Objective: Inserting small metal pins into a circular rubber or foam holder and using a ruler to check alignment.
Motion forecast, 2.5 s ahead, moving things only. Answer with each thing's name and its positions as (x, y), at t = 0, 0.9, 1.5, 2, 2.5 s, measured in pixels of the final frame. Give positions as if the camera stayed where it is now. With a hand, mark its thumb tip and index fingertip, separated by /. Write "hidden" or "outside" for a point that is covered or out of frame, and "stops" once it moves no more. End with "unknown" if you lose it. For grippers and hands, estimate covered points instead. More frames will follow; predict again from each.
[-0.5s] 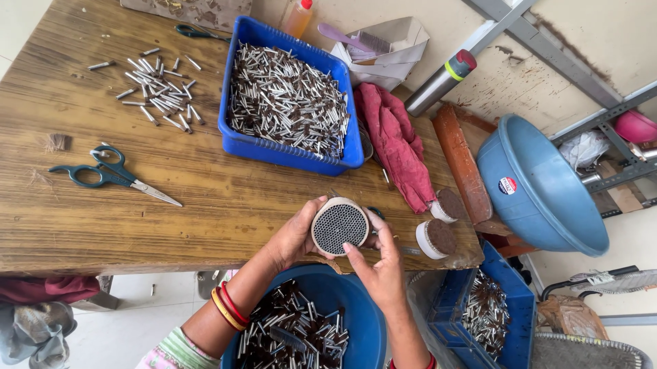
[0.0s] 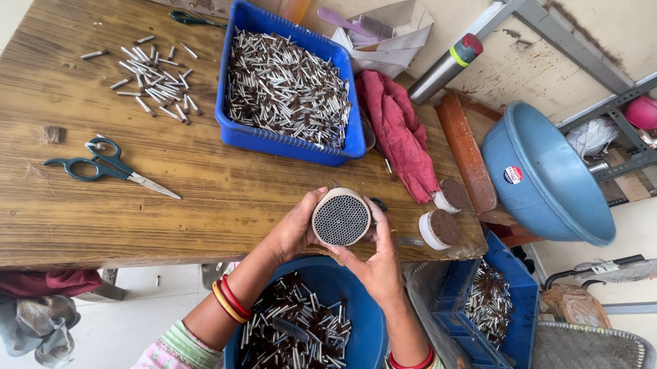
right hand: (333, 247)/(366, 200) (334, 247)/(366, 201) (345, 236)/(366, 198) (340, 230)/(355, 193) (332, 231)/(348, 188)

